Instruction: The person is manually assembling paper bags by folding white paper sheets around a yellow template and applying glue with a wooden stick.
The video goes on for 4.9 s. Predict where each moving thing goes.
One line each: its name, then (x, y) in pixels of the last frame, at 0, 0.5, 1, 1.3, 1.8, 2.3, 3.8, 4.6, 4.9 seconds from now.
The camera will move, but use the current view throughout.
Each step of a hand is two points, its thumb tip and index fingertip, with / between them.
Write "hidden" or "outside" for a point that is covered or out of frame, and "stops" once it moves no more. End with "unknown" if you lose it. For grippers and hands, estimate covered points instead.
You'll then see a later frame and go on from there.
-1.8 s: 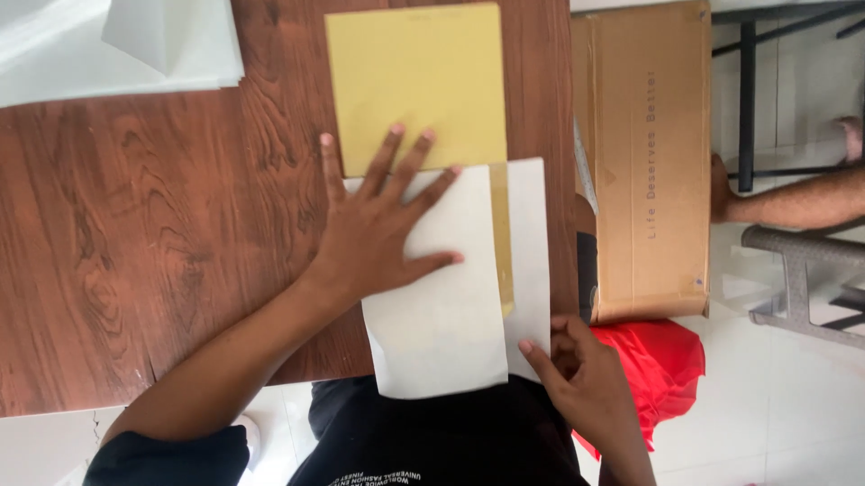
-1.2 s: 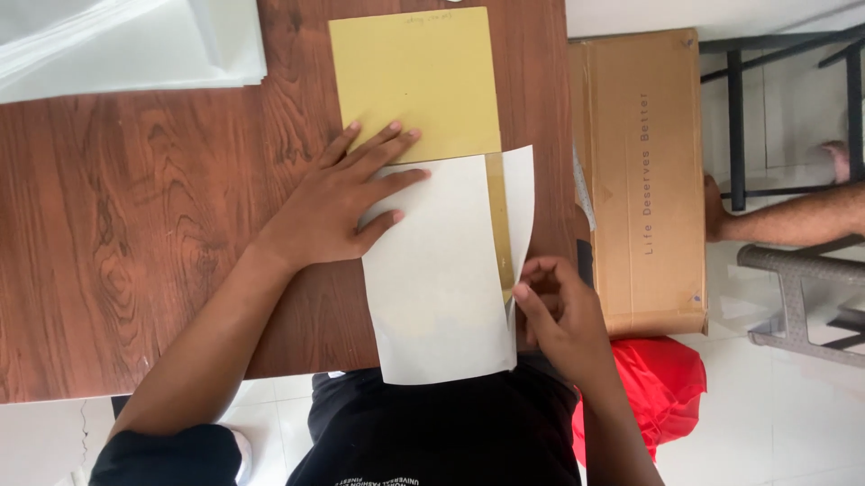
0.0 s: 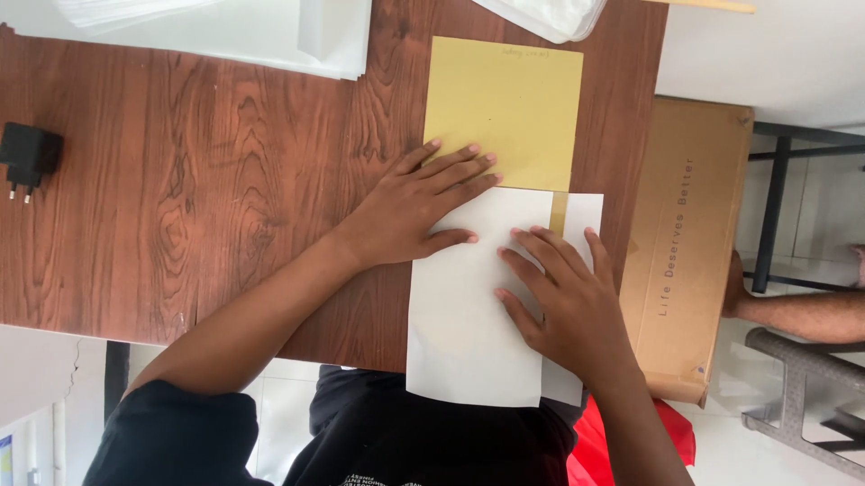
white paper sheet: (497, 297) (495, 292) (498, 287) (502, 289) (502, 293) (501, 302) (504, 302) (486, 278) (486, 274)
left hand: (478, 236)/(498, 174) (472, 231)/(494, 185) (416, 423)/(453, 315) (405, 355)/(425, 349) (407, 397)/(409, 393) (442, 369)/(440, 322) (426, 402)/(457, 278) (427, 283)/(452, 220) (425, 282)/(450, 210)
right hand: (503, 284)/(504, 255) (500, 283)/(496, 244) (506, 278)/(502, 245) (507, 280)/(501, 246) (505, 287)/(496, 247) (504, 293)/(498, 252) (495, 386)/(500, 255) (496, 273)/(505, 229) (520, 230)/(518, 209)

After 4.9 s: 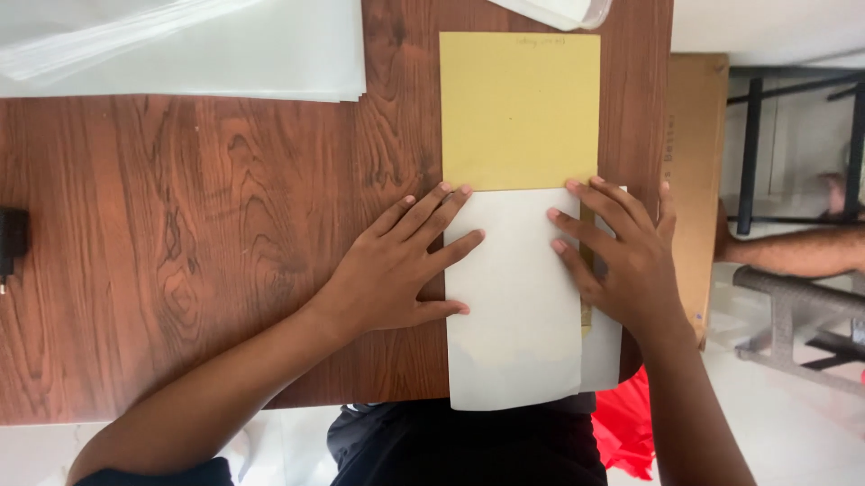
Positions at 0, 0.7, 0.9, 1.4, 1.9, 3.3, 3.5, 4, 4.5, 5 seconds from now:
white paper sheet: (530, 294) (538, 296) (538, 297) (536, 291) (545, 302) stops
left hand: (467, 311)/(482, 233) (468, 293)/(472, 216) (469, 281)/(478, 213) (473, 282)/(475, 216) (485, 284)/(475, 221) (539, 285)/(530, 210) (539, 286)/(526, 208) (540, 288)/(536, 206) (561, 266)/(600, 227) (564, 265)/(598, 227)
right hand: (556, 242)/(551, 220) (562, 241)/(562, 222) (526, 299)/(509, 277) (503, 459)/(443, 381) (520, 415)/(492, 388) (580, 298)/(593, 309) (571, 311)/(598, 322) (581, 306)/(587, 271) (570, 355)/(577, 260) (578, 390)/(570, 271)

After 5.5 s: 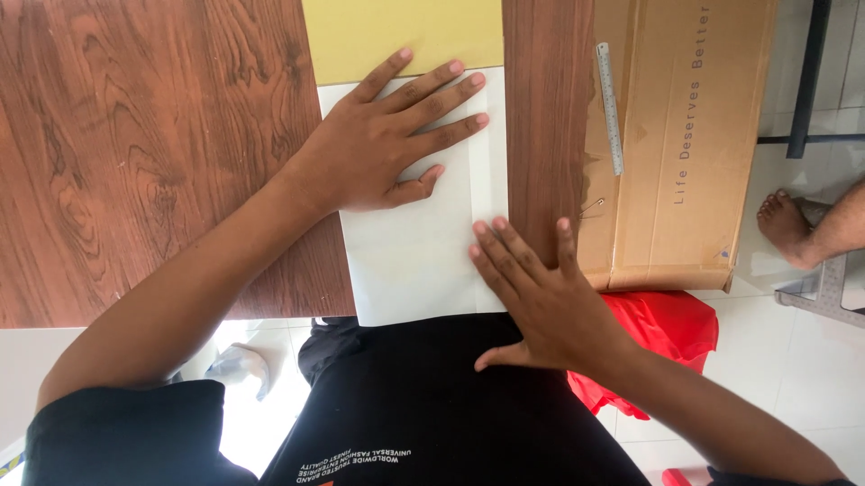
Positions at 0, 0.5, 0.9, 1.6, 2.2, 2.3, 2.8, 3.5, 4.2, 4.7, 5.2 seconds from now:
white paper sheet: (424, 205) (422, 213) (409, 222) (425, 217) (421, 227) (422, 225) (422, 226) (427, 227) (417, 210) (418, 203) (418, 203)
wooden glue brush: hidden hidden hidden outside outside outside outside (604, 60) (585, 240) (578, 228) (578, 236)
left hand: (444, 164)/(488, 116) (443, 168)/(487, 122) (437, 172)/(433, 120) (404, 165)/(416, 129) (393, 168)/(416, 135) (395, 168)/(418, 135) (396, 164)/(419, 131) (409, 177)/(421, 127) (418, 174)/(426, 101) stops
right hand: (472, 370)/(470, 244) (472, 409)/(457, 331) (489, 327)/(492, 271) (520, 142)/(526, 155) outside outside outside (830, 94)/(788, 59) (626, 291)/(611, 265) (623, 282)/(602, 260) (614, 279)/(591, 255)

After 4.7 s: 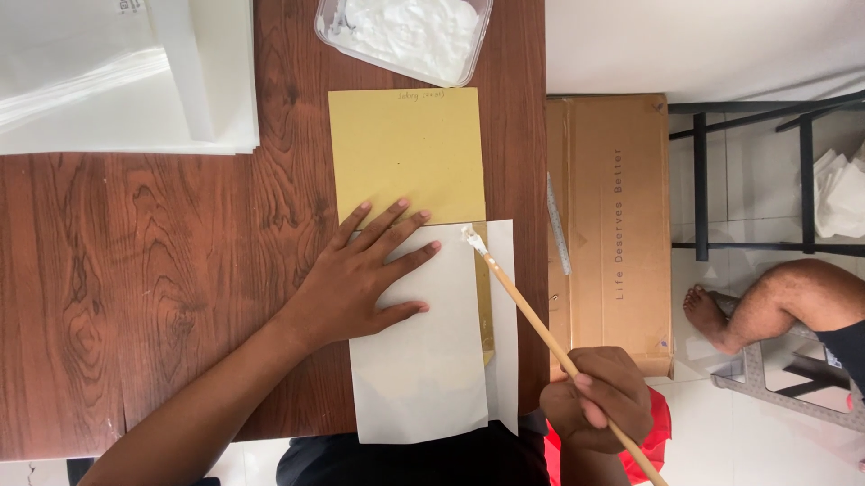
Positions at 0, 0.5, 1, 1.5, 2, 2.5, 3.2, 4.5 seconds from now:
wooden glue brush: (562, 358) (562, 363) (563, 373) (569, 382) (571, 383) (573, 388) (544, 257) (589, 412)
left hand: (430, 303)/(436, 249) (429, 304)/(437, 248) (439, 327)/(437, 247) (440, 330)/(444, 242) (443, 333)/(445, 243) (439, 351)/(446, 243) (434, 363)/(443, 241) (447, 376)/(446, 242)
right hand: (601, 403)/(581, 381) (594, 400)/(572, 376) (598, 424)/(578, 393) (613, 440)/(591, 409) (607, 431)/(584, 400) (607, 429)/(581, 398) (547, 229)/(542, 243) (626, 448)/(606, 415)

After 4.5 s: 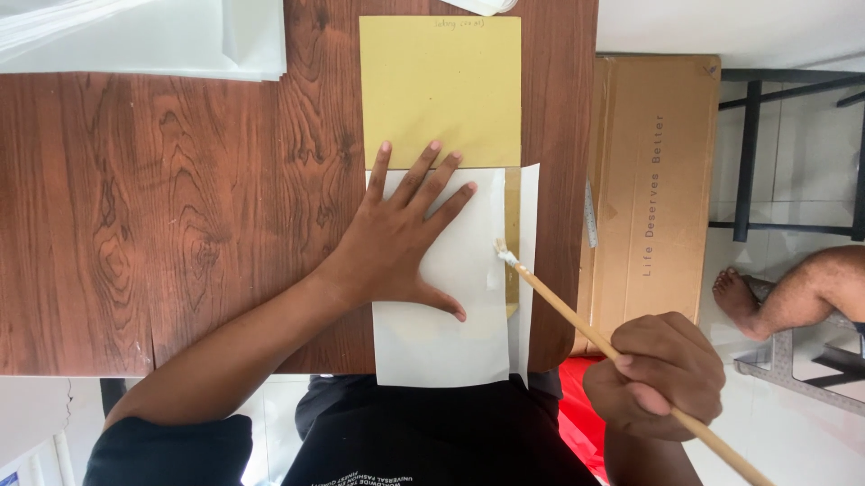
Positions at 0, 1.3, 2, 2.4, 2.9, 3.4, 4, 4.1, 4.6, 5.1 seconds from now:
wooden glue brush: (619, 359) (623, 386) (672, 345) (615, 280) (593, 445) (606, 457) (734, 128) (744, 26) outside outside
left hand: (466, 324)/(473, 184) (471, 330)/(476, 183) (471, 334)/(477, 182) (471, 332)/(477, 183) (471, 334)/(476, 184) (471, 334)/(476, 183) (475, 320)/(470, 185) (475, 307)/(468, 187) (449, 241)/(458, 198) (470, 288)/(453, 223)
right hand: (659, 396)/(636, 366) (659, 418)/(628, 392) (698, 315)/(669, 341) (609, 261)/(589, 273) outside/(621, 469) outside/(630, 477) (862, 160)/(832, 128) (793, 18)/(750, 14) outside outside

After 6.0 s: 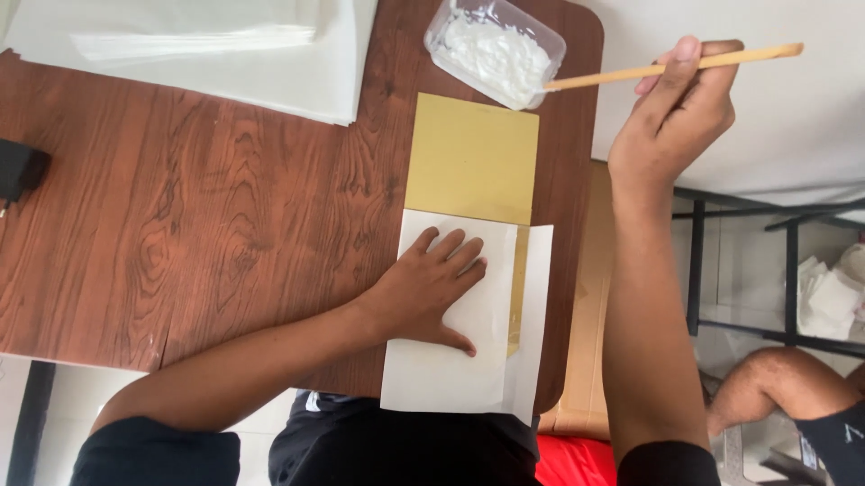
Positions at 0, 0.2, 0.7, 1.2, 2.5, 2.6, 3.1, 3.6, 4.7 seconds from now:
wooden glue brush: (665, 69) (689, 68) (715, 109) (632, 431) (645, 365) (601, 328) (600, 464) (607, 481) (646, 402)
left hand: (472, 356)/(475, 263) (473, 356)/(470, 273) (474, 358)/(468, 269) (471, 374)/(474, 263) stops
right hand: (698, 49)/(674, 62) (734, 50)/(701, 61) (823, 108)/(757, 116) outside (649, 349)/(626, 333) (608, 307)/(590, 321) outside/(617, 484) outside (668, 395)/(645, 391)

